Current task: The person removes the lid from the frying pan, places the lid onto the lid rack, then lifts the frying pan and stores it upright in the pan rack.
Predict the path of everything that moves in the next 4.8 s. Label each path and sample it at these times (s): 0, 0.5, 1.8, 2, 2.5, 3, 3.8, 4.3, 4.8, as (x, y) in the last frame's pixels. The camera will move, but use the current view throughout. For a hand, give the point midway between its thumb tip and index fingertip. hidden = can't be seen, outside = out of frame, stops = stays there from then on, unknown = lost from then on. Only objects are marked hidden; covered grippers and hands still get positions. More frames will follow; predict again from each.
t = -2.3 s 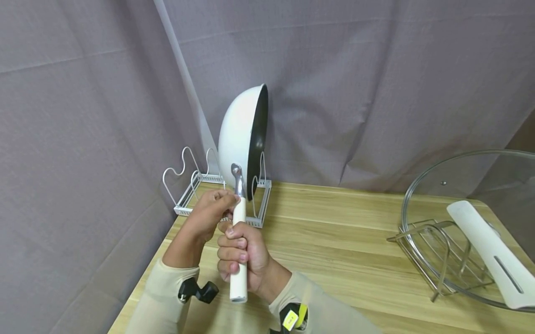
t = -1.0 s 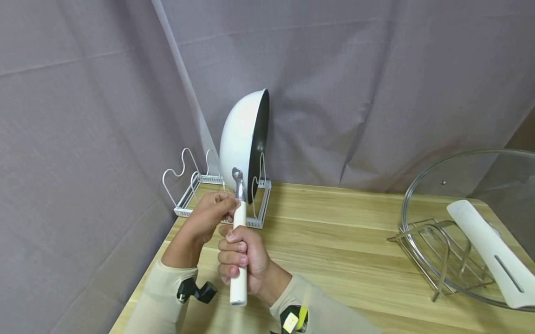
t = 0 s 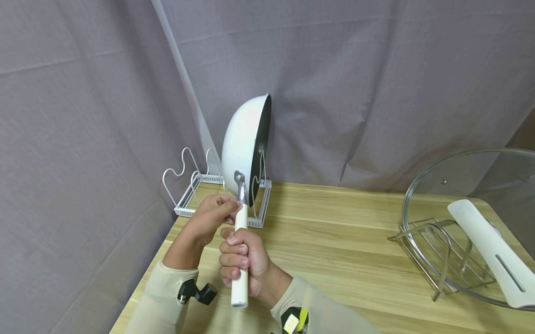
white frying pan: (245, 159) (246, 160) (249, 166) (249, 167) (250, 170) (249, 174) (249, 176) stops
left hand: (249, 208) (250, 209) (252, 214) (253, 214) (253, 216) (251, 221) (252, 224) (254, 229) (254, 234)
right hand: (242, 241) (243, 242) (246, 243) (247, 244) (249, 246) (247, 248) (248, 253) (245, 262) (240, 263)

